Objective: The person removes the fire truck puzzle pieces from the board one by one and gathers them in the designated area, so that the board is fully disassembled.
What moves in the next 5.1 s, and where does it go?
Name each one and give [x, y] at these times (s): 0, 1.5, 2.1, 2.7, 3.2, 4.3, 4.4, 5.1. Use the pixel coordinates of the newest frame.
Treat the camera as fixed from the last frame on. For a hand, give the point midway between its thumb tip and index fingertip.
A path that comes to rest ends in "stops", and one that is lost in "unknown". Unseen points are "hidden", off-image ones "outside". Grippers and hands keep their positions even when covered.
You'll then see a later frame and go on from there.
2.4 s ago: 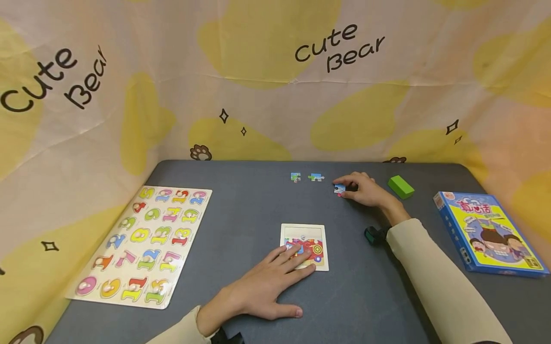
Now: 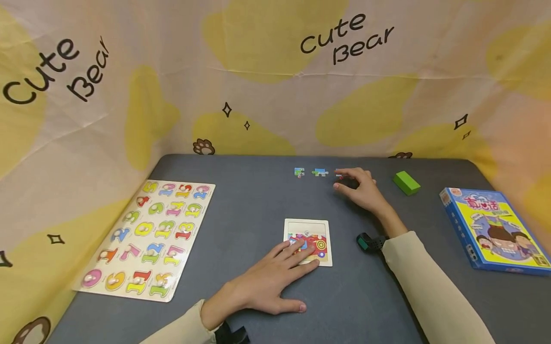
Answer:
left hand: [311, 285] [286, 238] stops
right hand: [332, 180] [299, 237] [297, 239] [298, 240] [298, 240] [295, 240] [295, 240] [290, 241]

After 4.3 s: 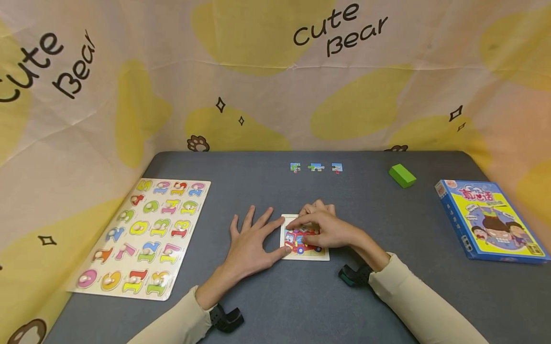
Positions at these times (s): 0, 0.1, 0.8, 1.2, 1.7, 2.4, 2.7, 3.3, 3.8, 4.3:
pink and red puzzle piece: [292, 236] [292, 236] [292, 236] [293, 235] [296, 227] [303, 201] [302, 192] [300, 189] [297, 185] [296, 184]
right hand: [292, 235] [291, 235] [287, 237] [287, 237] [291, 228] [299, 203] [299, 192] [299, 190] [296, 185] [295, 182]

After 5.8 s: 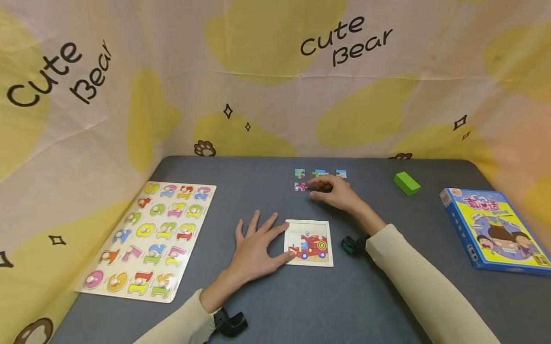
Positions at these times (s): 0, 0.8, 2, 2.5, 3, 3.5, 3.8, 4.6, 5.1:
right hand: [306, 190] [306, 235] [306, 239] stops

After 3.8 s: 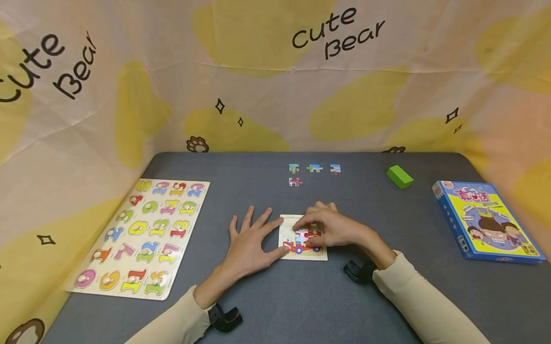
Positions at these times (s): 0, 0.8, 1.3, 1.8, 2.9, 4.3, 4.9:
red and blue puzzle piece: [302, 235] [303, 234] [303, 234] [303, 232] [304, 229] [305, 229] [313, 200]
right hand: [297, 239] [297, 236] [298, 234] [298, 232] [299, 229] [300, 228] [309, 199]

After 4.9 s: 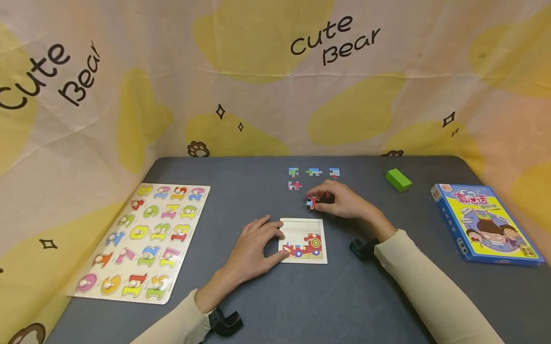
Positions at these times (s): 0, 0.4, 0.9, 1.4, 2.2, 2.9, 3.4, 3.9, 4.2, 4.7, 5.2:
red and blue puzzle piece: [313, 203] [315, 190] [314, 189] stops
right hand: [309, 202] [312, 191] [312, 187] [314, 187] [311, 198] [307, 240] stops

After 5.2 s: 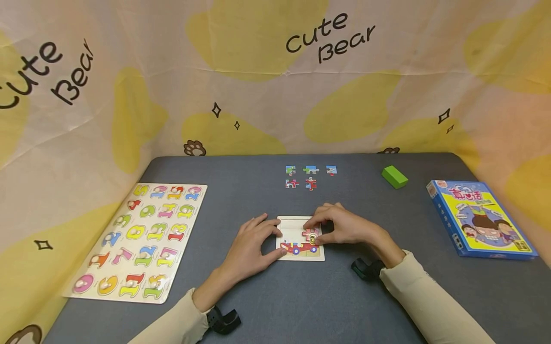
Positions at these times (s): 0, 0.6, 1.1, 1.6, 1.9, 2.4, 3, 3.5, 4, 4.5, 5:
red puzzle piece with yellow hose reel: [312, 234] [313, 222] [326, 199] [328, 187] stops
right hand: [306, 237] [310, 224] [323, 201] [325, 188] [327, 186] [331, 186] [333, 183] [334, 181] [314, 204] [290, 240] [288, 246]

